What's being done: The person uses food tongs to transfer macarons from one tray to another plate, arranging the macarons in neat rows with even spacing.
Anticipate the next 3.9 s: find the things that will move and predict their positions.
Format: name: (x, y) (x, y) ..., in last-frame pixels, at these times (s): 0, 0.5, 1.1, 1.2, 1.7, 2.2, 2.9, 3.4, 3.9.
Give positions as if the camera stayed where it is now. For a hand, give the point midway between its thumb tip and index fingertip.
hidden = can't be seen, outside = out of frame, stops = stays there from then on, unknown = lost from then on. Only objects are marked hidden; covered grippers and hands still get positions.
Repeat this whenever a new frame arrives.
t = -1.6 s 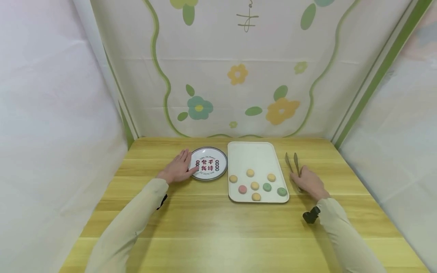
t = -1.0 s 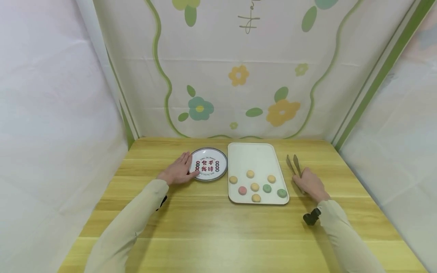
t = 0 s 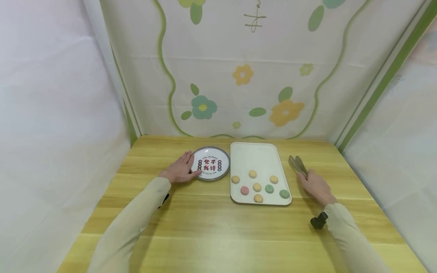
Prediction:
metal food tongs: (301, 169) (296, 167) (293, 168) (293, 169) (290, 174) (289, 176) (288, 182) stops
right hand: (305, 178) (300, 175) (299, 177) (299, 178) (297, 182) (296, 185) (295, 190) (295, 190) (297, 192)

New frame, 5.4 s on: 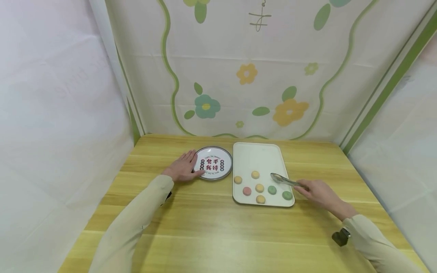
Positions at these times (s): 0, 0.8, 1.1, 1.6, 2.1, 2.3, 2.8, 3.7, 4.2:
metal food tongs: (289, 182) (280, 175) (274, 174) (265, 171) (252, 165) (246, 163) (235, 159) (225, 156) (220, 157)
yellow macaron: (277, 179) (268, 170) (261, 171) (253, 168) (240, 161) (234, 159) (225, 155) (215, 152) (210, 155)
right hand: (297, 191) (289, 185) (282, 184) (274, 181) (260, 175) (255, 172) (241, 167) (230, 164) (222, 163)

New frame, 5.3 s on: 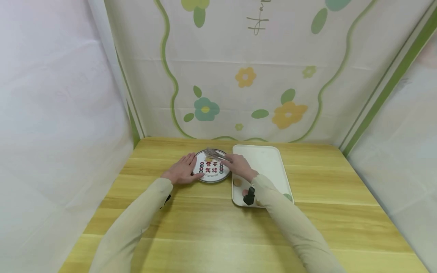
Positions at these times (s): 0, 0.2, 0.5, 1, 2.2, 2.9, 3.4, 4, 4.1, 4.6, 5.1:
metal food tongs: (220, 156) (222, 156) (228, 158) (231, 159) (256, 171) (264, 175) (269, 178) stops
right hand: (223, 162) (227, 163) (233, 166) (236, 166) (260, 178) (271, 184) (275, 187) stops

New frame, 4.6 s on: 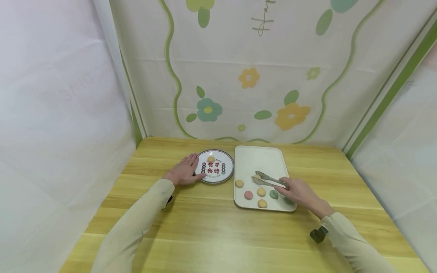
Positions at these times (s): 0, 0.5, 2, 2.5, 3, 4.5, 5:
metal food tongs: (271, 180) (272, 181) (263, 171) (255, 167) (244, 165) (227, 159) (227, 158)
yellow macaron: (257, 177) (257, 178) (251, 167) (243, 163) (234, 161) (219, 158) (218, 158)
right hand: (278, 189) (278, 190) (271, 181) (263, 177) (251, 173) (232, 166) (230, 165)

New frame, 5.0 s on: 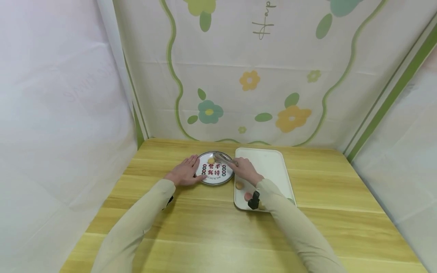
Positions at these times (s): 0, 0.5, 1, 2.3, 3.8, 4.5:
metal food tongs: (227, 160) (227, 161) (230, 162) (243, 167) (257, 179) (256, 182)
right hand: (230, 167) (231, 167) (235, 166) (248, 173) (265, 185) (264, 188)

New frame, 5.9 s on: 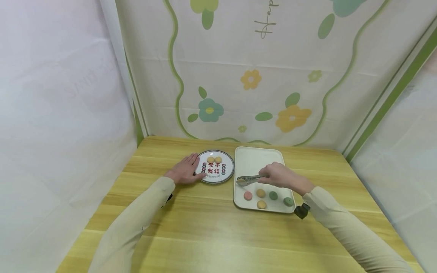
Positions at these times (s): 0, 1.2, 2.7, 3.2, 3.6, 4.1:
metal food tongs: (254, 179) (239, 168) (222, 163) stops
yellow macaron: (242, 181) (228, 170) (211, 164) stops
right hand: (263, 184) (249, 174) (228, 168) stops

